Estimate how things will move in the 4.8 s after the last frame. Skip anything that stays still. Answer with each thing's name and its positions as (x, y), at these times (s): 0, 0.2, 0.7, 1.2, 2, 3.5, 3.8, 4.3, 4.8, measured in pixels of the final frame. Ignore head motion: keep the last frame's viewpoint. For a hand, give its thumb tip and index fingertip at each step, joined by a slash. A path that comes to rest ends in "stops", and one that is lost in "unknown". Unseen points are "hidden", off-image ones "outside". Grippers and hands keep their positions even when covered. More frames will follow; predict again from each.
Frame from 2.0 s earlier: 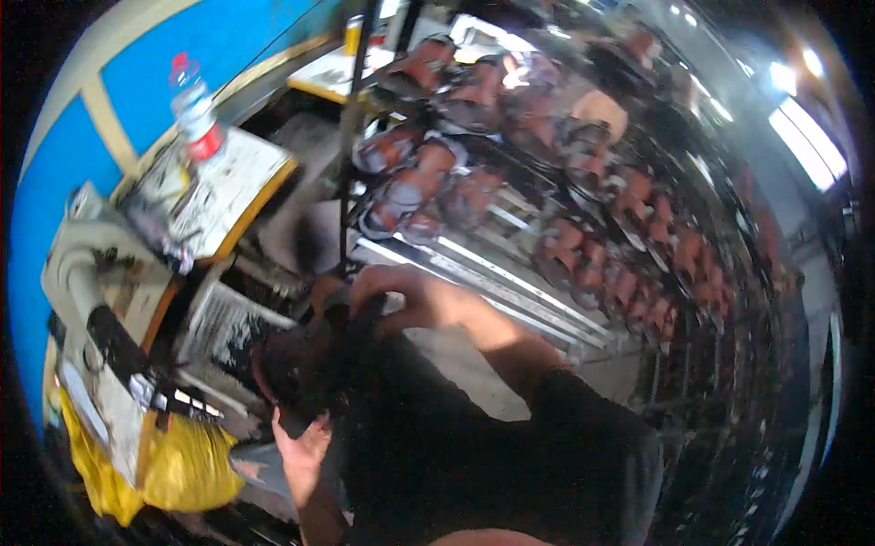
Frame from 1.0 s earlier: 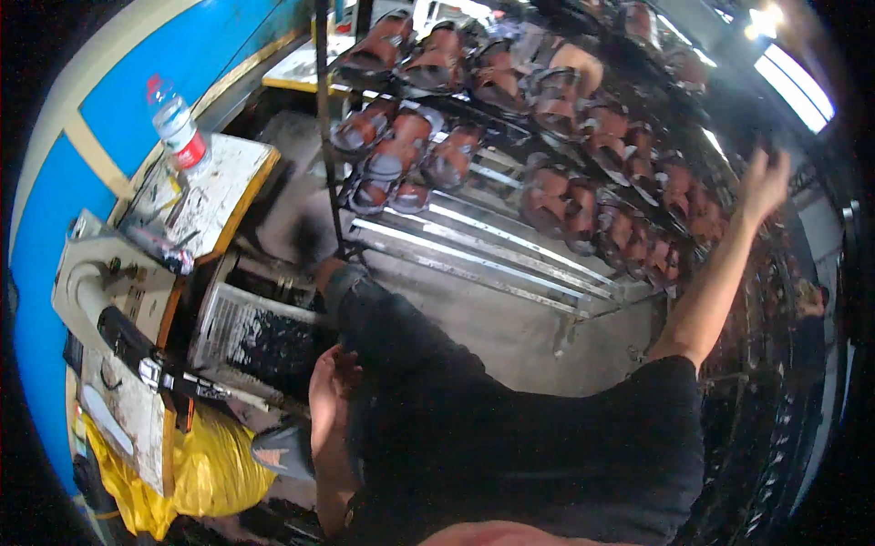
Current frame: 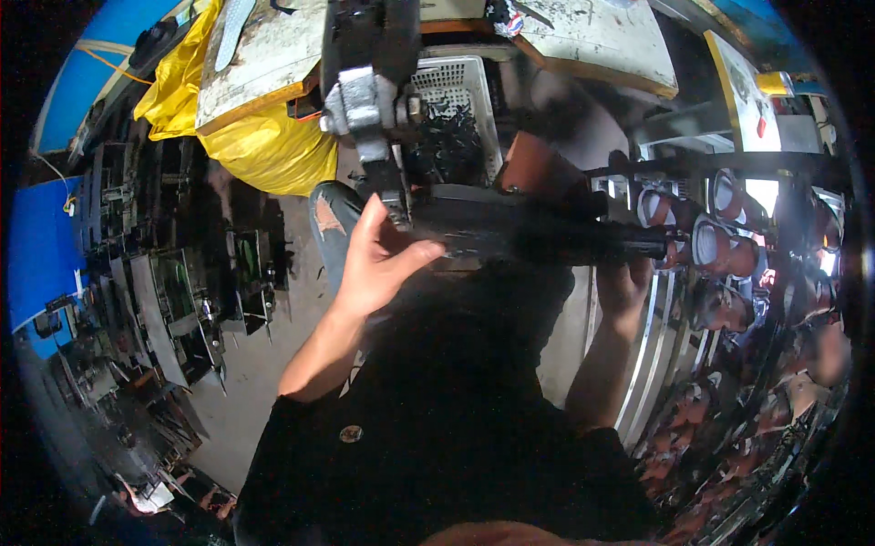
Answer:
brown leather sandal with black sole: (536, 212) (539, 203) (509, 190) (414, 184) (384, 191) (470, 206) (477, 201) (494, 192) (476, 186)
left hand: (438, 247)/(420, 190) (426, 237)/(409, 182) (390, 227)/(375, 183) (327, 233)/(298, 186) (308, 230)/(283, 194) (424, 245)/(406, 197) (407, 239)/(396, 196) (390, 227)/(396, 201) (376, 220)/(388, 195)
right hand: (615, 257)/(626, 231) (625, 252)/(647, 216) (618, 246)/(637, 189) (536, 220)/(540, 175) (459, 223)/(462, 189) (522, 242)/(527, 202) (549, 237)/(553, 196) (581, 232)/(595, 173) (572, 222)/(581, 170)

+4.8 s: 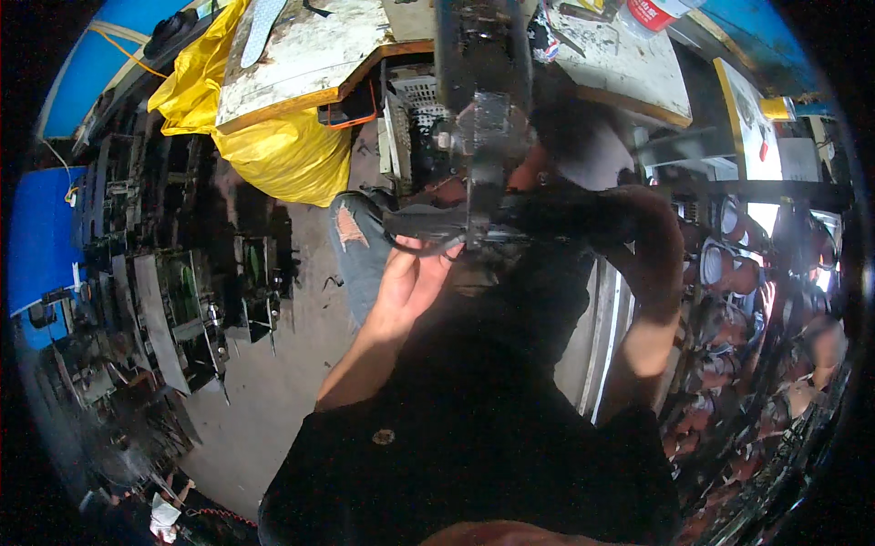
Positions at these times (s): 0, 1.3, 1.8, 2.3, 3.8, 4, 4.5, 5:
brown leather sandal with black sole: (520, 207) (561, 228) (554, 223) (516, 213) (461, 231) (478, 227) (490, 213) (540, 201)
left hand: (417, 235)/(428, 211) (443, 236)/(423, 196) (433, 238)/(414, 203) (406, 242)/(392, 213) (456, 253)/(450, 205) (464, 256)/(447, 213) (473, 255)/(441, 212) (476, 248)/(448, 205)
right hand: (604, 245)/(618, 198) (627, 267)/(657, 237) (614, 270)/(641, 226) (589, 252)/(614, 205) (481, 256)/(498, 205) (503, 265)/(525, 191) (534, 251)/(541, 210) (621, 239)/(629, 203)

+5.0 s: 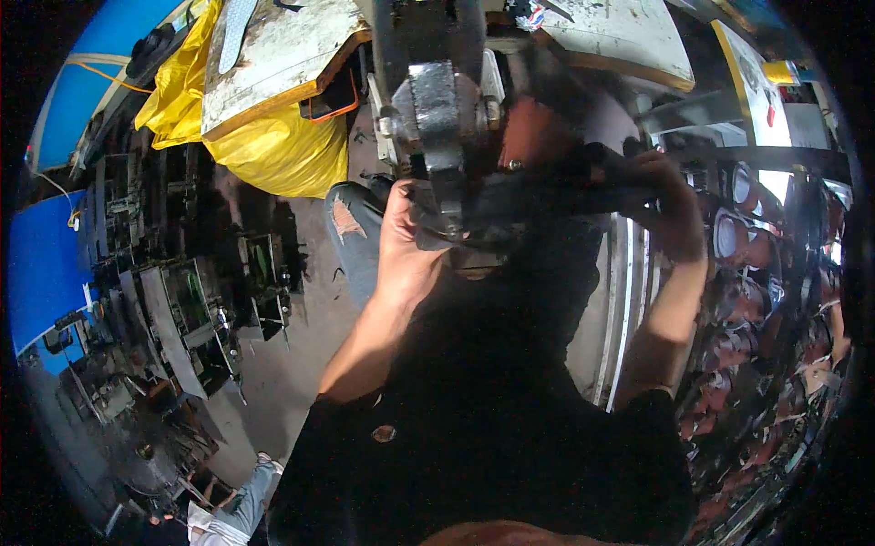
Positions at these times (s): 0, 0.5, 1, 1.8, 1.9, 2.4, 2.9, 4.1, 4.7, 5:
brown leather sandal with black sole: (533, 177) (514, 193) (550, 204) (575, 233) (573, 230) (519, 219) (437, 203) (422, 188) (468, 211) (467, 211)
left hand: (467, 234)/(434, 190) (430, 238)/(403, 190) (472, 257)/(449, 207) (478, 278)/(454, 221) (471, 268)/(442, 211) (403, 250)/(372, 204) (343, 248)/(307, 204) (449, 244)/(430, 210) (465, 246)/(449, 214) (453, 250)/(437, 216)
right hand: (625, 213)/(632, 173) (627, 218)/(644, 156) (628, 240)/(641, 208) (668, 262)/(675, 233) (663, 270)/(666, 238) (630, 264)/(628, 206) (559, 240)/(545, 180) (480, 232)/(485, 196) (502, 243)/(507, 207) (489, 251)/(492, 206)

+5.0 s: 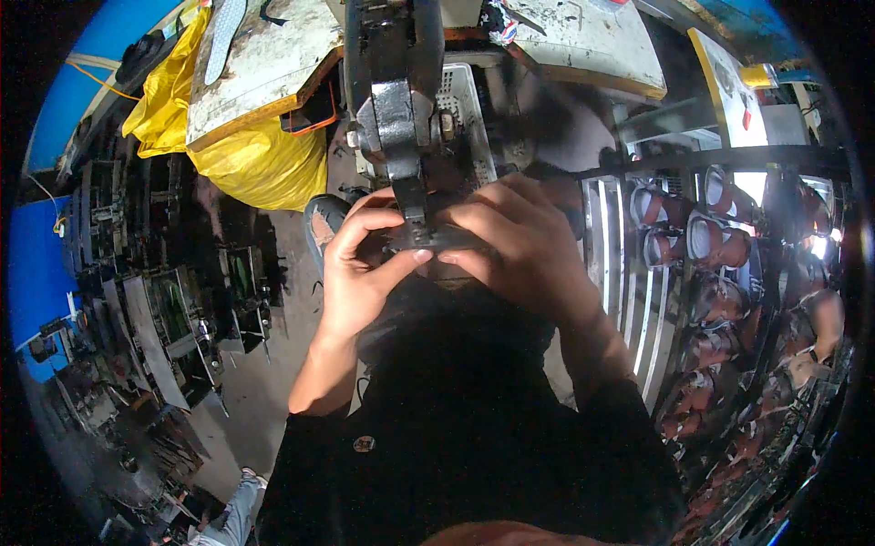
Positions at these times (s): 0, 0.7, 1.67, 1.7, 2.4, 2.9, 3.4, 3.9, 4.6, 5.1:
brown leather sandal with black sole: (437, 218) (484, 208) (398, 222) (396, 222) (432, 220) (448, 212) (486, 209) (509, 202) (522, 208) (521, 205)
left hand: (425, 257)/(408, 224) (403, 249)/(391, 207) (320, 232)/(326, 195) (320, 232)/(319, 196) (404, 255)/(402, 214) (422, 262)/(399, 209) (428, 255)/(400, 202) (430, 256)/(407, 202) (442, 255)/(430, 204) (432, 250)/(421, 203)
right hand: (459, 257)/(461, 213) (562, 235)/(559, 192) (502, 259)/(509, 224) (496, 257)/(505, 222) (457, 260)/(454, 215) (474, 238)/(489, 185) (555, 227)/(563, 186) (590, 234)/(607, 196) (596, 238)/(613, 201) (605, 236)/(623, 201)

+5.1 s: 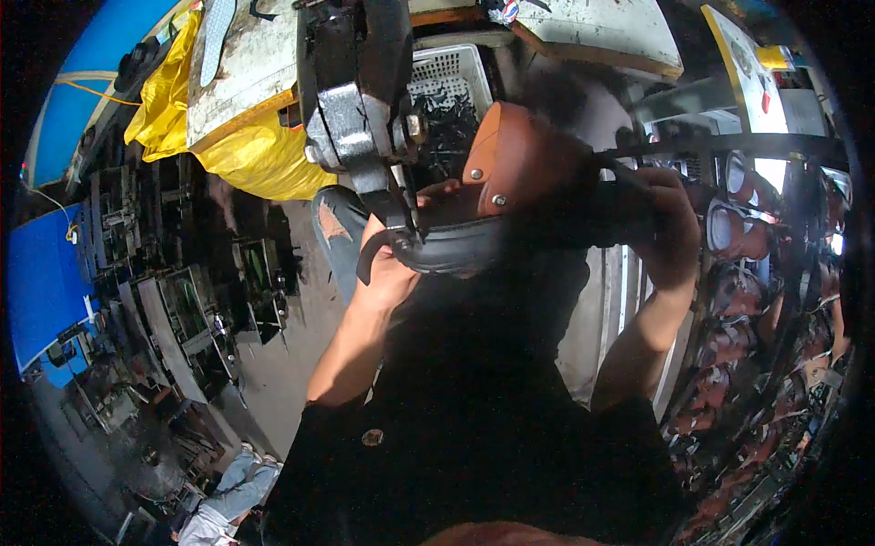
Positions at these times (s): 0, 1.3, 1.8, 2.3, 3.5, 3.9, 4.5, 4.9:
brown leather sandal with black sole: (526, 198) (452, 198) (417, 210) (466, 223) (495, 227) (492, 241) (691, 350) hidden
left hand: (432, 249)/(420, 199) (307, 239)/(328, 193) (259, 245)/(300, 186) (407, 301)/(387, 237) (435, 320)/(415, 248) (431, 298)/(427, 250) (491, 260)/(514, 244) (453, 201)/(469, 170)
right hand: (617, 229)/(637, 192) (550, 236)/(551, 189) (516, 239)/(517, 192) (559, 160)/(529, 140) (591, 161)/(569, 144) (602, 171)/(567, 166) (700, 486)/(728, 469) unknown

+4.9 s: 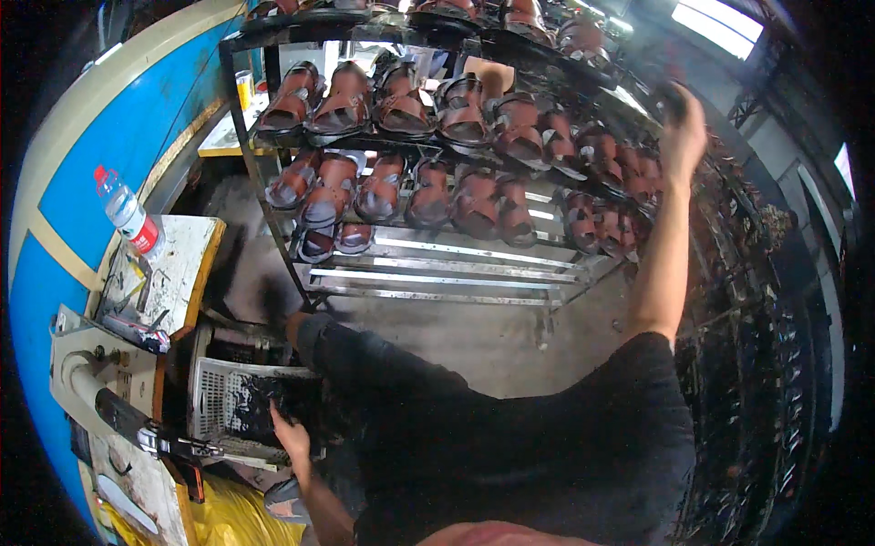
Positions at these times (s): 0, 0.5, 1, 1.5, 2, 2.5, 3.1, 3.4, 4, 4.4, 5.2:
brown leather sandal with black sole: (667, 85) (631, 62) hidden hidden hidden hidden hidden hidden hidden hidden hidden
brown leather sandal with black sole: (290, 102) (290, 102) (290, 102) (278, 112) (243, 176) (275, 390) (251, 375) (240, 400) (237, 434) (236, 441) (233, 451)
left hand: (296, 418)/(275, 399) (312, 415)/(305, 403) (316, 425)/(306, 416) (309, 426)/(298, 417) (297, 422)/(284, 412) (276, 443)/(249, 445) (265, 444)/(233, 446) (257, 466)/(235, 468) (256, 494)/(233, 498) (254, 496)/(232, 501) (250, 476)/(213, 487)
right hand: (673, 107)/(678, 89) (703, 145)/(701, 126) (326, 141)/(329, 107) (296, 138)/(295, 122) (266, 208)/(261, 182) (309, 324)/(296, 318) (295, 313)/(276, 295) (271, 333)/(247, 320) (266, 371)/(245, 362) (260, 382)/(239, 373) (261, 414)/(238, 404)

